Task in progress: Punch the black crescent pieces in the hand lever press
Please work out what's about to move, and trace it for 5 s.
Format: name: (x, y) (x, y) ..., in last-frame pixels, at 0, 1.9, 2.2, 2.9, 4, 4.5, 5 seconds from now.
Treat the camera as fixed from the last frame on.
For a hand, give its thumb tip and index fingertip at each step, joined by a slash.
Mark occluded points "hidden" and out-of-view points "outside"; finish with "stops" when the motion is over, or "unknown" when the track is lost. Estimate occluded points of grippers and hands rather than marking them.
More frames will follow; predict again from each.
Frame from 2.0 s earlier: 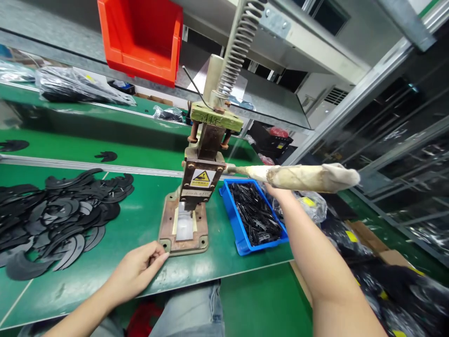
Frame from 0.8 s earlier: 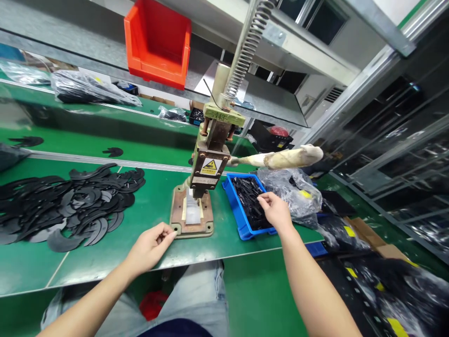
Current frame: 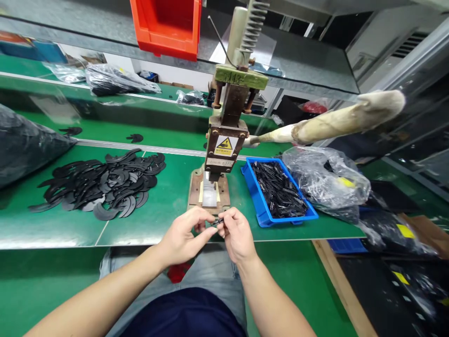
tape-wrapped press lever: (316, 129) hidden (260, 177) stops
narrow black plastic strip: (217, 221) (209, 185) stops
black crescent piece: hidden (102, 204) (102, 197) (194, 175) (205, 183) stops
left hand: (213, 231)/(214, 224) (117, 207)/(97, 197) (112, 198)/(107, 194) (199, 180)/(192, 181) (212, 182)/(211, 182) (139, 198)/(133, 197) (135, 206)/(124, 202)

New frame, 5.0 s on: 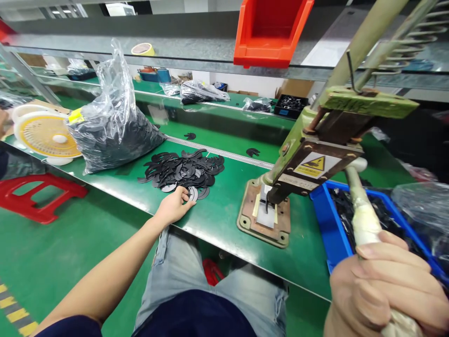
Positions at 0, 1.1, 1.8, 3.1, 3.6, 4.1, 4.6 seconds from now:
tape-wrapped press lever: (365, 223) (368, 222) (372, 226) (393, 220) outside stops
narrow black plastic strip: (267, 203) (267, 203) (267, 203) (267, 204) (263, 215) (261, 234) (261, 225)
black crescent piece: (267, 206) (267, 206) (267, 206) (267, 206) (260, 223) (255, 233) (260, 231)
black crescent piece: (188, 195) (213, 202) (254, 197) (257, 202) (246, 216) (243, 227) (254, 236)
left hand: (195, 201)/(188, 195) (213, 209)/(218, 199) (257, 198)/(250, 200) (267, 200)/(254, 200) (259, 215)/(241, 214) (262, 227)/(240, 224) (261, 230)/(249, 235)
right hand: (358, 281)/(375, 288) (364, 279)/(359, 291) (370, 285)/(364, 296) (427, 288)/(431, 287) (277, 227)/(279, 216) (255, 234)/(253, 231) (261, 240)/(255, 235)

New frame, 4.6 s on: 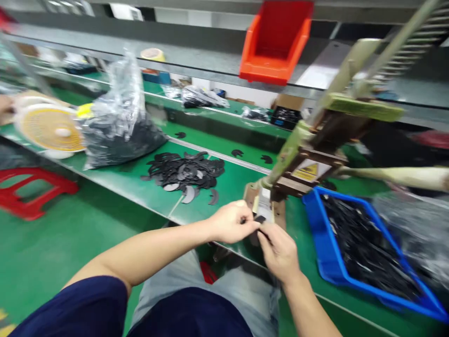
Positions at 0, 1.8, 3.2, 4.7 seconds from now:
tape-wrapped press lever: (424, 178) (424, 178) (424, 178) outside
narrow black plastic strip: hidden hidden (289, 240) (268, 208)
left hand: (258, 225)/(247, 229) (233, 226)/(227, 230) (270, 241)/(280, 237) (256, 204)/(259, 206)

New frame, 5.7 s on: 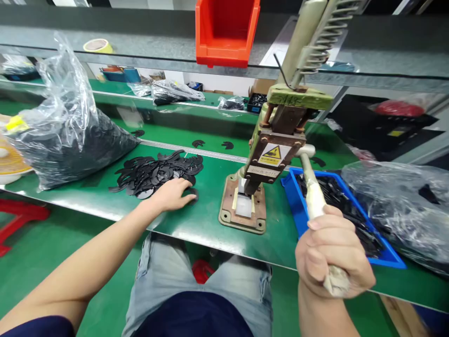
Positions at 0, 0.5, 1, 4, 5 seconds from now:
black crescent piece: (192, 194) (206, 189) (213, 187) (244, 197) (244, 197)
black crescent piece: hidden hidden hidden (215, 193) (235, 189)
left hand: (193, 196)/(192, 188) (205, 194)/(205, 192) (221, 189)/(213, 187) (218, 195)/(215, 197) (240, 190)/(234, 194)

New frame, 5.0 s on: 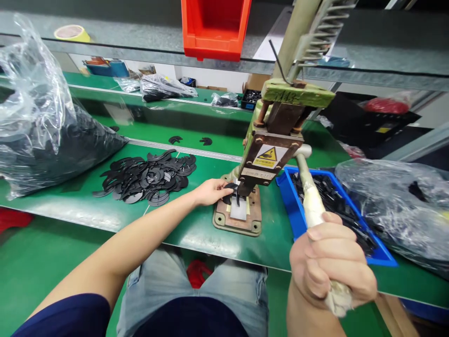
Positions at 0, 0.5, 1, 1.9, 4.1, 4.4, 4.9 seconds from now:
tape-wrapped press lever: (314, 204) (313, 205) (425, 153) outside stops
narrow black plastic strip: (239, 197) (239, 197) (234, 197) (228, 233) hidden hidden hidden
black crescent piece: (238, 198) (238, 198) (232, 197) (222, 234) hidden hidden hidden
black crescent piece: (229, 190) (230, 192) (223, 197) (211, 228) hidden hidden hidden
left hand: (234, 191)/(228, 195) (238, 193)/(227, 197) (231, 192)/(221, 200) (218, 225)/(207, 230) (213, 229)/(211, 233) stops
right hand: (311, 260)/(314, 271) (311, 256)/(317, 271) (404, 211)/outside (225, 238)/(222, 233) (335, 178)/(341, 172) (308, 213)/(313, 207) (322, 205)/(329, 206)

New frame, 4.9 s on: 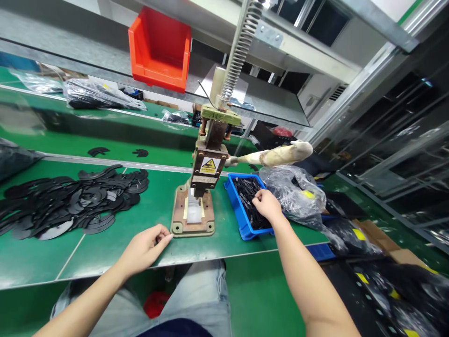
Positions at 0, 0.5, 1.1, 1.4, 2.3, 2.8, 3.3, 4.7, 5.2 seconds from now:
tape-wrapped press lever: (277, 156) (277, 156) (277, 156) (277, 156) (236, 189) stops
narrow black plastic strip: (254, 198) (197, 231) (189, 241) (191, 222) (193, 201) stops
black crescent piece: hidden hidden hidden hidden hidden (132, 192) (154, 201) (189, 195) (188, 203)
left hand: (171, 237)/(169, 240) (186, 240)/(185, 233) (188, 243)/(187, 243) (187, 229)/(184, 223) (190, 203)/(192, 203) (140, 197)/(130, 194) (145, 201)/(149, 199) (197, 200)/(192, 198) (195, 199)/(192, 199)
right hand: (251, 195)/(255, 196) (210, 227)/(207, 224) (196, 243)/(191, 240) (209, 225)/(206, 216) (236, 222)/(239, 230) stops

